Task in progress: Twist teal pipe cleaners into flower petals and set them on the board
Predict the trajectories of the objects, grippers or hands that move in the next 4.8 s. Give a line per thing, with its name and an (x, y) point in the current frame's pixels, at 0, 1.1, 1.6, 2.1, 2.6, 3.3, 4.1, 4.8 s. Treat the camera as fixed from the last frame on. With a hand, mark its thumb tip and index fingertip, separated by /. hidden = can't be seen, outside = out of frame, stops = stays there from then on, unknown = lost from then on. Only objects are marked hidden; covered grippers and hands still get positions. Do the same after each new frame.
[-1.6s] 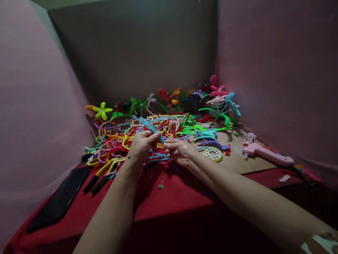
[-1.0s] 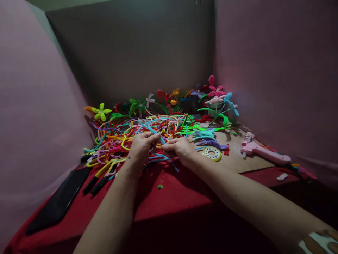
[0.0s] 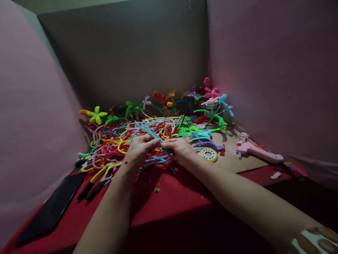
teal pipe cleaner petal: (162, 143) (155, 144) (157, 142) (158, 143) (159, 144) (159, 149) (156, 151) (158, 148)
left hand: (161, 140)/(156, 147) (158, 148)/(150, 151) (162, 144)/(160, 139) (159, 146)/(156, 150) (158, 142)/(158, 142) (156, 147)/(153, 150) (156, 146)/(153, 150) (158, 145)/(154, 147)
right hand: (161, 145)/(163, 146) (160, 148)/(159, 153) (160, 141)/(161, 145) (160, 147)/(160, 154) (159, 146)/(162, 152) (161, 145)/(159, 149) (157, 155)/(160, 155) (155, 151)/(159, 153)

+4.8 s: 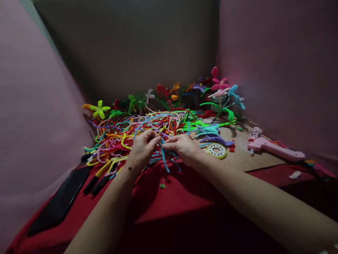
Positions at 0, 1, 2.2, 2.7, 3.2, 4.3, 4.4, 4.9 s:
teal pipe cleaner petal: (163, 143) (164, 144) (161, 140) (163, 144) (175, 128) (166, 134) stops
left hand: (163, 139)/(158, 142) (165, 138)/(164, 142) (162, 133)/(160, 139) (168, 138)/(166, 141) (170, 146)/(176, 143) (167, 143)/(168, 144) (165, 143)/(166, 142) (167, 142)/(161, 143)
right hand: (159, 146)/(163, 148) (163, 148)/(164, 150) (163, 144)/(162, 150) (161, 144)/(165, 148) (172, 131)/(174, 131) (168, 140)/(168, 144) (168, 141)/(167, 145) (168, 138)/(171, 141)

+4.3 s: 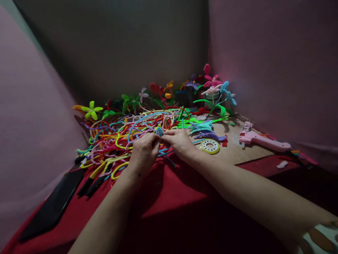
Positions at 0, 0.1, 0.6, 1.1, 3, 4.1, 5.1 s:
left hand: (160, 141)/(162, 142) (158, 141)/(159, 140) (160, 139)/(155, 141) (162, 141)/(160, 142) (161, 140)/(160, 141) (161, 139)/(160, 141) (163, 141)/(162, 138)

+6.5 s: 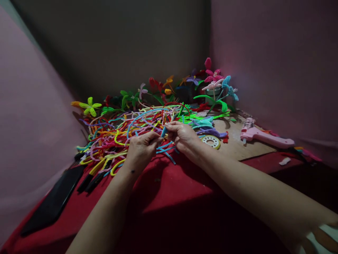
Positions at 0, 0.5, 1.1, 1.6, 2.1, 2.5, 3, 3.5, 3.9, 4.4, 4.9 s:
teal pipe cleaner petal: (164, 131) (161, 131) (161, 136) (159, 138) (160, 138) (160, 137) (158, 136) (163, 128) (162, 129) (161, 130) (158, 129)
left hand: (162, 140)/(161, 143) (163, 136)/(162, 141) (165, 141)/(160, 148) (163, 143)/(160, 148) (162, 144)/(159, 151) (163, 142)/(161, 149) (161, 140)/(160, 144) (158, 138)/(158, 138) stops
right hand: (165, 126)/(169, 126) (162, 123)/(164, 130) (159, 128)/(165, 132) (159, 133)/(162, 135) (158, 129)/(161, 135) (159, 130)/(163, 136) (157, 130)/(163, 137) (160, 131)/(165, 134) (161, 134)/(164, 136) (159, 135)/(161, 133) (159, 135)/(163, 138)

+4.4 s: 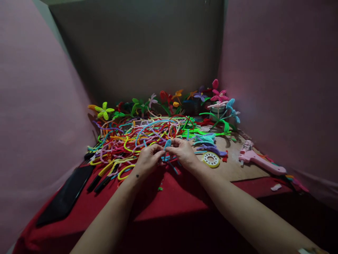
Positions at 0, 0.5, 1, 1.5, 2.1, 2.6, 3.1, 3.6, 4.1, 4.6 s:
teal pipe cleaner petal: (168, 144) (166, 143) (168, 145) (166, 143) (163, 148) (163, 153) (163, 152) (163, 152) (168, 143) (178, 130)
left hand: (167, 151)/(166, 153) (165, 151)/(166, 152) (168, 152)/(166, 154) (166, 149)/(165, 152) (164, 147)/(162, 152) (165, 146)/(164, 151) (165, 147)/(161, 154) (166, 148)/(162, 153) (164, 138)/(166, 143) (175, 138)/(171, 144)
right hand: (166, 149)/(168, 147) (167, 149)/(170, 151) (169, 151)/(168, 152) (166, 149)/(168, 149) (160, 152)/(164, 158) (163, 157)/(168, 160) (162, 158)/(167, 162) (162, 158)/(168, 162) (166, 147)/(173, 153) (176, 135)/(182, 143)

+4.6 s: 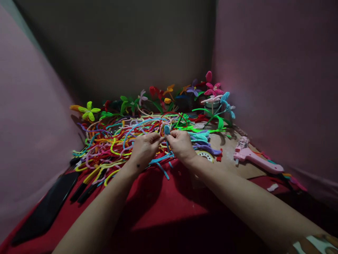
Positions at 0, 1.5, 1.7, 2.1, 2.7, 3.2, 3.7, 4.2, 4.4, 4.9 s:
teal pipe cleaner petal: (167, 131) (169, 136) (161, 141) (157, 142) (160, 144) (166, 138) (169, 143) (168, 145) (167, 145) (167, 148)
left hand: (163, 139)/(160, 146) (161, 143)/(160, 146) (162, 144)/(161, 146) (160, 144)/(156, 151) (163, 146)/(164, 147) (166, 148)/(162, 151) (168, 150)/(167, 149) (163, 150)/(165, 150) (162, 150)/(164, 151) (164, 148)/(167, 149)
right hand: (166, 135)/(171, 144) (165, 139)/(172, 148) (158, 148)/(167, 155) (159, 152)/(163, 156) (163, 155)/(167, 159) (165, 145)/(169, 150) (166, 148)/(167, 148) (165, 148)/(165, 151) (164, 148)/(165, 152) (168, 148)/(169, 150)

